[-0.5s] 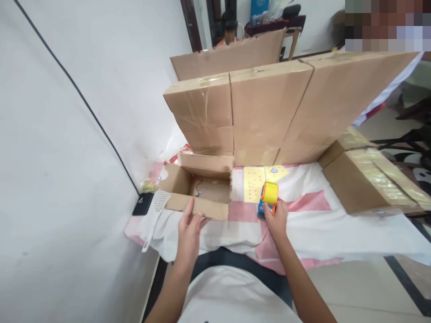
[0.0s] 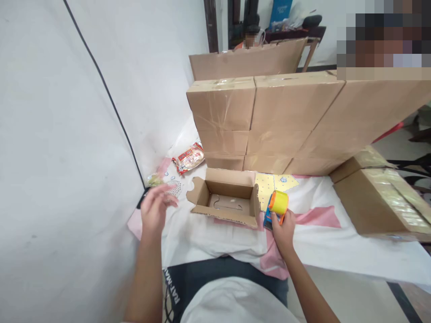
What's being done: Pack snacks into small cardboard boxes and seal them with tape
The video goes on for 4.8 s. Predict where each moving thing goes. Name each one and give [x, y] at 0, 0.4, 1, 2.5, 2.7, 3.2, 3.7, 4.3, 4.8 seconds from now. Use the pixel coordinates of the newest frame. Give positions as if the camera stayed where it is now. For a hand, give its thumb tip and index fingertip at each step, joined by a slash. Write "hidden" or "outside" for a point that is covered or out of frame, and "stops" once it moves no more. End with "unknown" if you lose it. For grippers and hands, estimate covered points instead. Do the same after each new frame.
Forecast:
small cardboard box with taped flaps: [226, 199] [226, 199] [226, 199] [226, 199] [226, 199] [226, 199] [226, 199] [226, 199] [213, 192]
red and white snack bag: [189, 159] [190, 154] [222, 193] [212, 196] stops
left hand: [166, 191]/[170, 183] [191, 165]/[192, 154] [197, 191]/[214, 187] [200, 189]/[205, 191] [199, 188]/[207, 187] [188, 182]/[190, 171] unknown
right hand: [274, 212]/[279, 217] [272, 210]/[277, 214] [272, 211]/[276, 213] [272, 211]/[276, 212] [272, 211]/[276, 211] [278, 220]/[282, 217] [285, 216]/[280, 218] [281, 227]/[281, 219] [246, 207]/[233, 196]

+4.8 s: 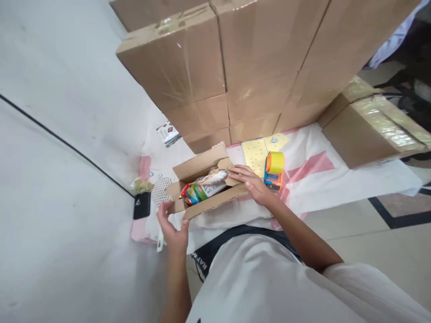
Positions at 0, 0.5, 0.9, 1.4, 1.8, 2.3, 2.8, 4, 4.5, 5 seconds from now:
orange and blue tape dispenser with yellow roll: [273, 170] [273, 170] [273, 170] [273, 170] [273, 170] [273, 170] [273, 170] [267, 173] [270, 185] [271, 177]
small cardboard box with taped flaps: [205, 183] [197, 183] [196, 182] [201, 182] [206, 185] stops
left hand: [187, 219]/[160, 205] [190, 199]/[166, 187] [188, 198]/[185, 188] [199, 205]/[195, 197] [193, 189]/[188, 181] [191, 187]/[190, 179] [213, 201]/[208, 181] [214, 197]/[207, 182] [271, 196]/[275, 200] [267, 191]/[270, 200]
right hand: [246, 183]/[229, 175] [239, 184]/[225, 177] [234, 183]/[227, 177] [238, 190]/[228, 179] [234, 179]/[232, 165] [220, 166]/[216, 155] [221, 173]/[214, 172] [267, 165]/[262, 162] unknown

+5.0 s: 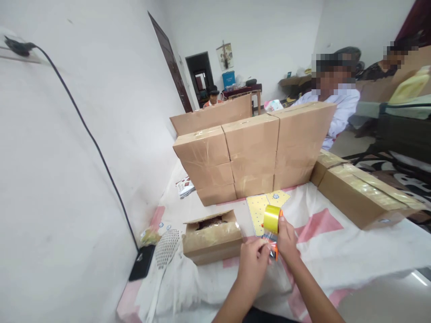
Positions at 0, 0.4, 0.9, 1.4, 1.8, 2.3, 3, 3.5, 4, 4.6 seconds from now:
orange and blue tape dispenser with yellow roll: [271, 230] [282, 224] [291, 248] [324, 271] [280, 226] stops
strip of clear tape: hidden [273, 256] [287, 282] [265, 290] [239, 262] [224, 249] [181, 233] [192, 231] [190, 231] [193, 236]
left hand: [269, 245]/[274, 256] [275, 262]/[280, 276] [292, 271]/[295, 282] [267, 278]/[272, 286] [243, 263]/[245, 260] [231, 263]/[233, 260] [194, 235]/[189, 226] [186, 245]/[184, 229] [188, 244]/[193, 242] [192, 250]/[197, 248]
right hand: [280, 217]/[272, 227] [292, 203]/[282, 208] [289, 226]/[294, 237] [325, 231]/[315, 238] [278, 214]/[278, 217] [232, 246]/[232, 243] [180, 225]/[185, 227] [192, 224]/[191, 227] [189, 223]/[190, 225] [194, 227]/[194, 232]

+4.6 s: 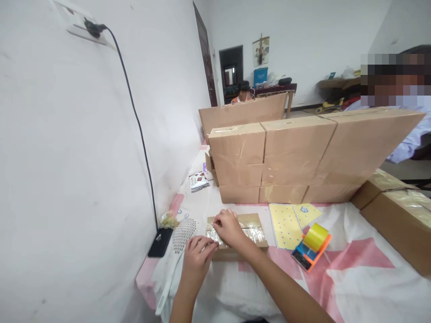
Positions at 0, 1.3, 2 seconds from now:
small cardboard box with taped flaps: [236, 236] [238, 231] [239, 227]
strip of clear tape: [215, 231] [216, 223] [216, 221]
left hand: [214, 246]/[218, 246] [219, 249]/[220, 230] [221, 247]/[221, 234]
right hand: [215, 223]/[215, 227] [214, 213]/[220, 214] [218, 209]/[219, 213]

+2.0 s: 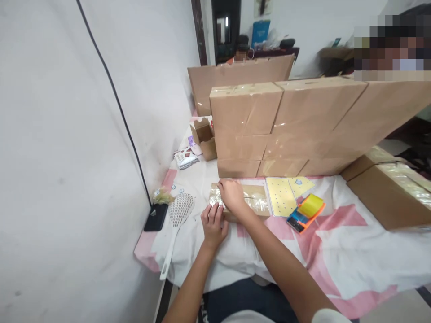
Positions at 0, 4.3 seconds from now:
right hand: [219, 184]/[219, 188] [257, 229]/[267, 203]

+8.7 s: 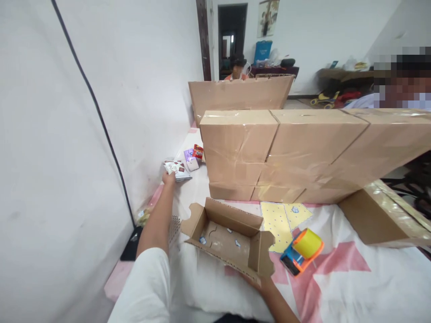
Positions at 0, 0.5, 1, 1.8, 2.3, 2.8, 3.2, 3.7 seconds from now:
orange and blue tape dispenser with yellow roll: [302, 251] [302, 251] [302, 251] [302, 251] [302, 251] [300, 251] [301, 273] [307, 289]
small cardboard box with taped flaps: [229, 240] hidden hidden [231, 241] [228, 243] [226, 241] [232, 249] [232, 249]
white and brown snack packet: [177, 170] [208, 210] [242, 248] [242, 248] hidden hidden hidden hidden
left hand: [175, 168]/[172, 168] [176, 212]/[174, 209] [194, 226]/[192, 220] [202, 237]/[199, 223] [223, 258]/[226, 236] [224, 255]/[227, 234] [243, 278]/[264, 274] [312, 311]/[310, 317]

